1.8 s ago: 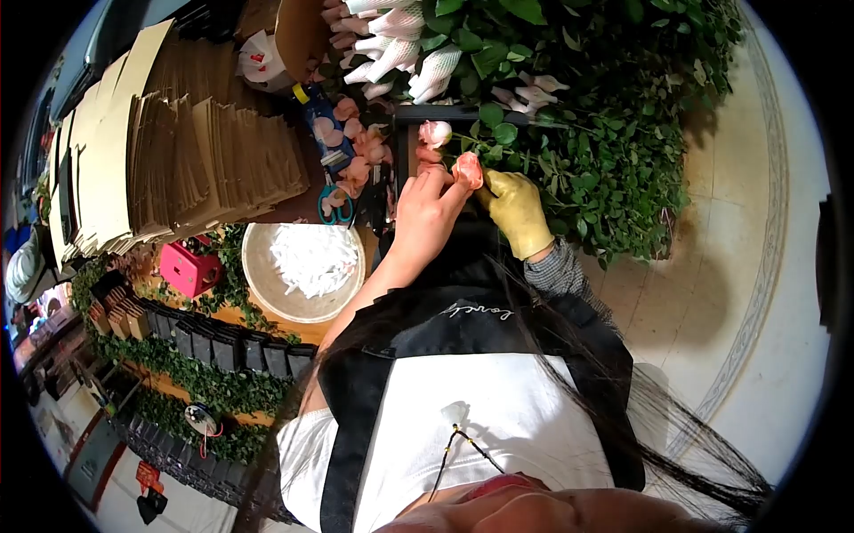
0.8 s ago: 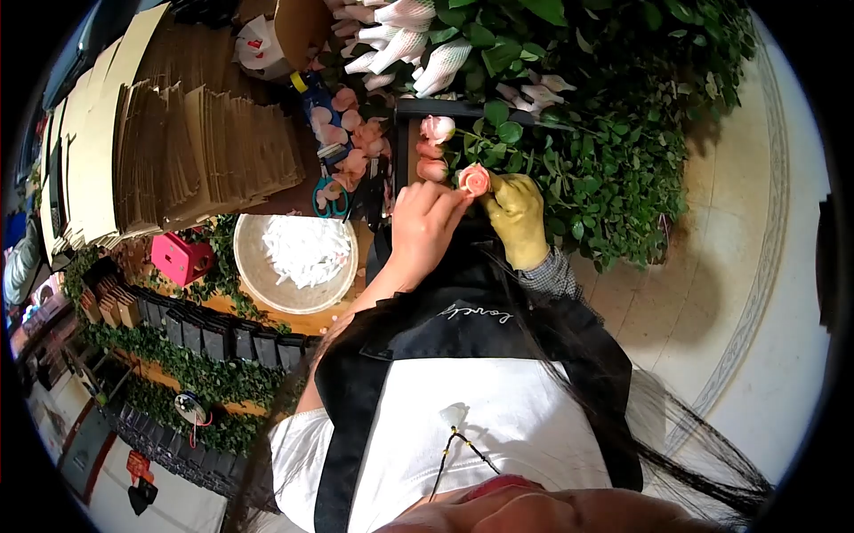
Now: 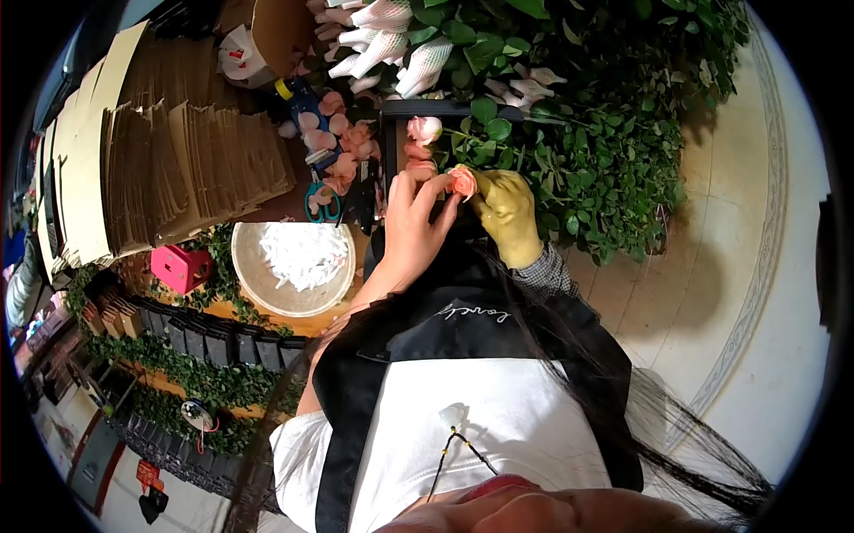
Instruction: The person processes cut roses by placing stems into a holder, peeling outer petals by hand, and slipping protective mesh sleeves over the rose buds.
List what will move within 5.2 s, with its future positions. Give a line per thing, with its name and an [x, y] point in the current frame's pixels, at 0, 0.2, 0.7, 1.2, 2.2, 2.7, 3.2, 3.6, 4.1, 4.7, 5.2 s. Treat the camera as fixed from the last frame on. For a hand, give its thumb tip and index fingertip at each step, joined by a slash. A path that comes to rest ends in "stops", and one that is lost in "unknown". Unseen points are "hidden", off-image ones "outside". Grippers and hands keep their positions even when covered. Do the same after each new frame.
peach rose: [460, 181] [461, 184] [463, 182] [463, 184] [458, 188] [455, 191] [422, 195] stops
left hand: [453, 199]/[447, 176] [453, 194]/[448, 174] [450, 198]/[451, 182] [452, 196]/[454, 173] [443, 193]/[450, 178] [419, 170]/[421, 163] [389, 174]/[389, 170] [393, 173]/[395, 164] [408, 188]/[408, 166] [415, 196]/[418, 174] [421, 148]/[404, 136]
right hand: [470, 193]/[465, 167] [469, 194]/[463, 167] [468, 192]/[466, 168] [467, 192]/[467, 168] [468, 194]/[463, 168] [466, 195]/[459, 169] [446, 197]/[452, 194] [440, 198]/[442, 178] [435, 200]/[438, 178] [439, 154]/[449, 144] [444, 162]/[446, 142]

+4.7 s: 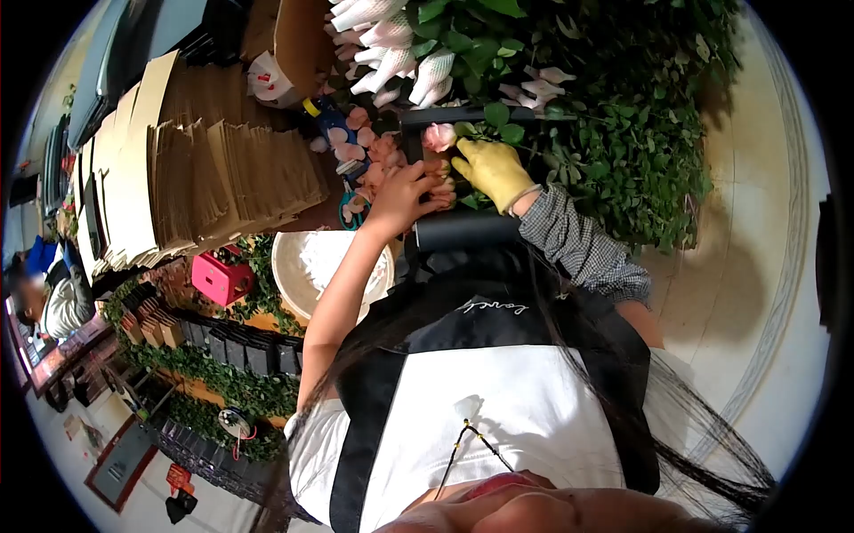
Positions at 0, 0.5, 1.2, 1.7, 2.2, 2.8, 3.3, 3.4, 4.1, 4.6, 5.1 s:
black corrugated wrapping sheet: [464, 232] [464, 232] [464, 232] [502, 211] [447, 176] [444, 172] [486, 197] [497, 198] [487, 178] [489, 163] [490, 160]
small brown cardboard piece: hidden hidden hidden hidden hidden [120, 200] [444, 168] [449, 170] [442, 162] stops
left hand: [440, 199]/[441, 178] [443, 154]/[427, 144] [438, 155]/[420, 144] [433, 158]/[423, 144] [264, 198]/[258, 186] [137, 193]/[90, 211] [439, 160]/[429, 164] [440, 160]/[426, 164] [461, 220]/[455, 205] stops
right hand: [459, 157]/[469, 148] [463, 164]/[464, 145] [477, 189]/[466, 157] [612, 278]/[573, 224] [463, 183]/[436, 141] [464, 182]/[440, 141] [480, 163]/[472, 149] [483, 168]/[474, 143] [510, 168]/[484, 133] outside unknown

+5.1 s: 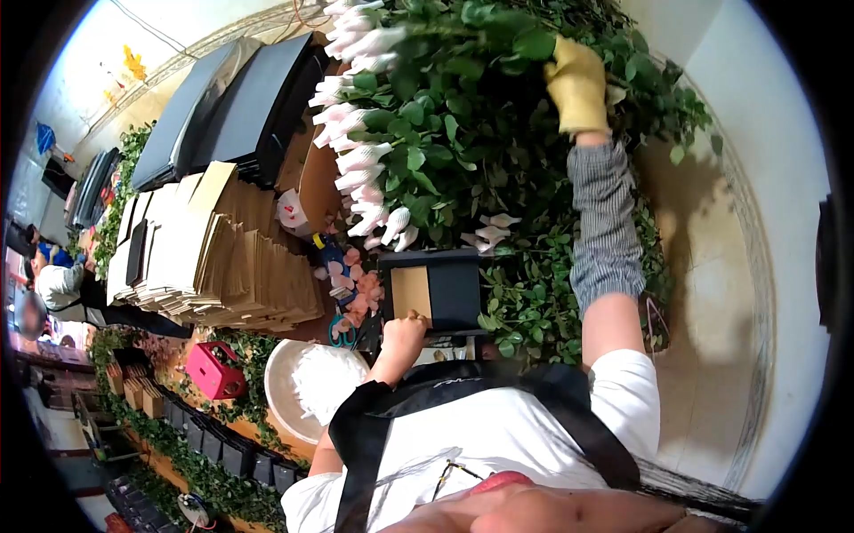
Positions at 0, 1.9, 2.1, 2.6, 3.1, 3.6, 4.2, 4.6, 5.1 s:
black corrugated wrapping sheet: [450, 293] [451, 293] [442, 344] stops
leafy rose with white mesh sleeve: [494, 44] [656, 172] [641, 231] [486, 319] [497, 331] [510, 325] [499, 319] stops
leafy rose with white mesh sleeve: [491, 31] [643, 153] [616, 208] [492, 301] [509, 307] [539, 281] hidden hidden hidden
leafy rose with white mesh sleeve: hidden hidden hidden hidden hidden hidden hidden [508, 87] [490, 36]
left hand: [425, 339]/[418, 326] [425, 336]/[418, 331] [441, 334]/[418, 319] [424, 306]/[427, 295] [417, 326]/[423, 310] [420, 324]/[424, 315] [419, 326]/[421, 301] stops
right hand: [548, 61]/[545, 37] [676, 200]/[676, 201] [647, 243]/[644, 231] [527, 315]/[526, 309] [565, 328]/[554, 308] [586, 305]/[578, 286] [530, 305]/[524, 282] [509, 94]/[502, 81] [483, 31]/[482, 23]

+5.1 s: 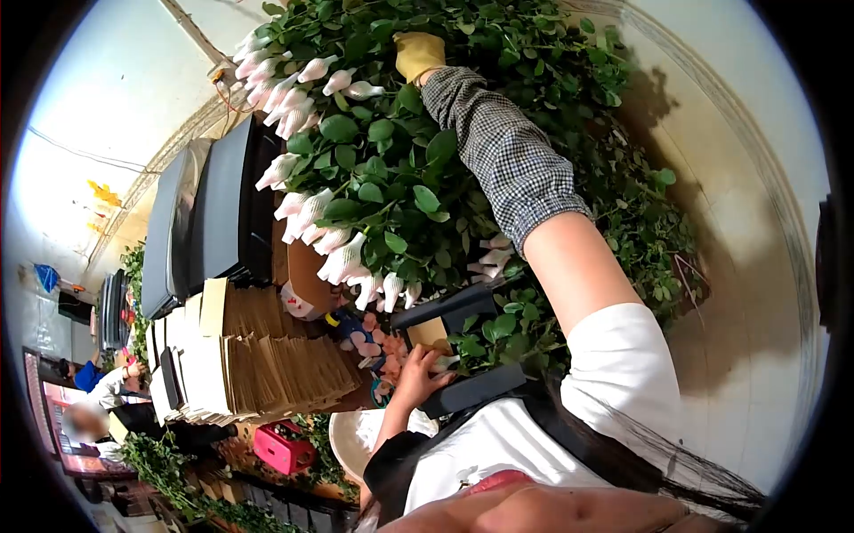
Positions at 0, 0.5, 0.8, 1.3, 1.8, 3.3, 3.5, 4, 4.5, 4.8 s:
leafy rose with white mesh sleeve: hidden [448, 117] [466, 126] [521, 245] [520, 319] [519, 330] stops
leafy rose with white mesh sleeve: hidden hidden hidden hidden hidden [439, 71] [442, 60] [517, 251] [511, 314] [513, 315]
left hand: [451, 373]/[444, 351] [451, 372]/[443, 351] [449, 371]/[442, 350] [449, 371]/[441, 351] [448, 372]/[435, 351] [443, 364]/[439, 350] [444, 365]/[438, 350] [444, 364]/[428, 336] stops
right hand: [404, 52]/[400, 44] [477, 87]/[477, 57] [550, 157]/[550, 134] [606, 272]/[593, 256] [587, 318]/[570, 307] [471, 61]/[473, 64] [486, 41]/[481, 37] [589, 232]/[573, 213] [548, 320]/[544, 307] [544, 290]/[536, 274]

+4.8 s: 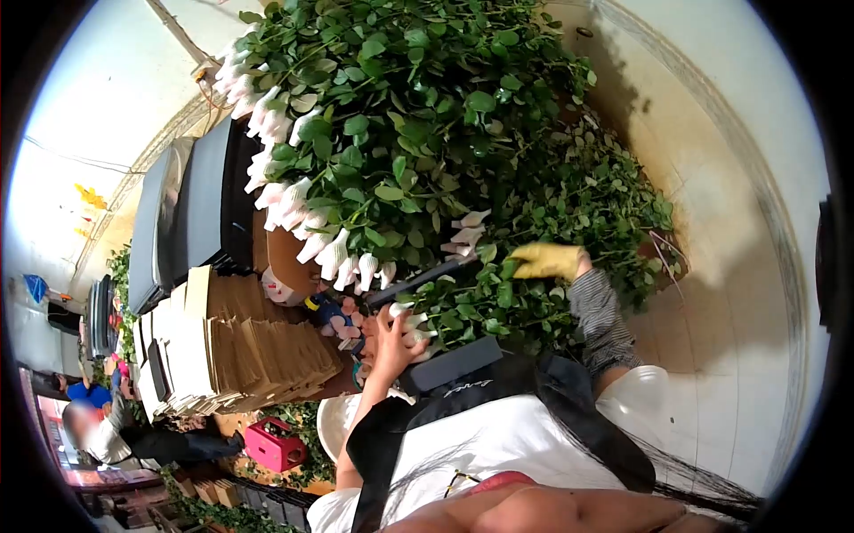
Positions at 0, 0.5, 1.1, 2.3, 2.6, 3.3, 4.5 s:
leafy rose with white mesh sleeve: hidden [399, 162] [425, 245] [479, 280] stops
leafy rose with white mesh sleeve: hidden hidden hidden hidden hidden [484, 164] outside
right hand: [514, 265]/[506, 251] [434, 144]/[434, 149] [474, 206]/[463, 199] [551, 195]/[552, 177] [522, 136]/[523, 115] [554, 198]/[552, 192] outside

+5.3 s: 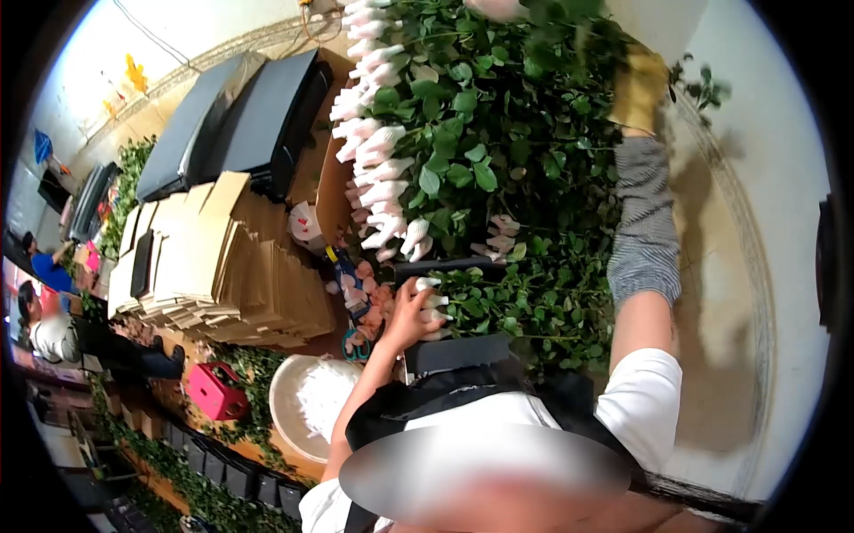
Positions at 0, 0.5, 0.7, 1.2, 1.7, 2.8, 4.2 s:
leafy rose with white mesh sleeve: [576, 29] [604, 71] [605, 63] [538, 48] hidden hidden hidden
leafy rose with white mesh sleeve: hidden hidden hidden hidden [499, 128] [499, 275] [495, 280]
left hand: [439, 320]/[431, 290] [439, 320]/[432, 289] [440, 319]/[431, 289] [440, 320]/[431, 290] [435, 296]/[432, 265] [434, 314]/[430, 296] [439, 317]/[437, 315]
right hand: [626, 54]/[626, 44] [637, 72]/[635, 61] [615, 16]/[612, 15] [559, 26]/[553, 17] [538, 102]/[529, 92] [542, 292]/[537, 278] [465, 322]/[468, 316]

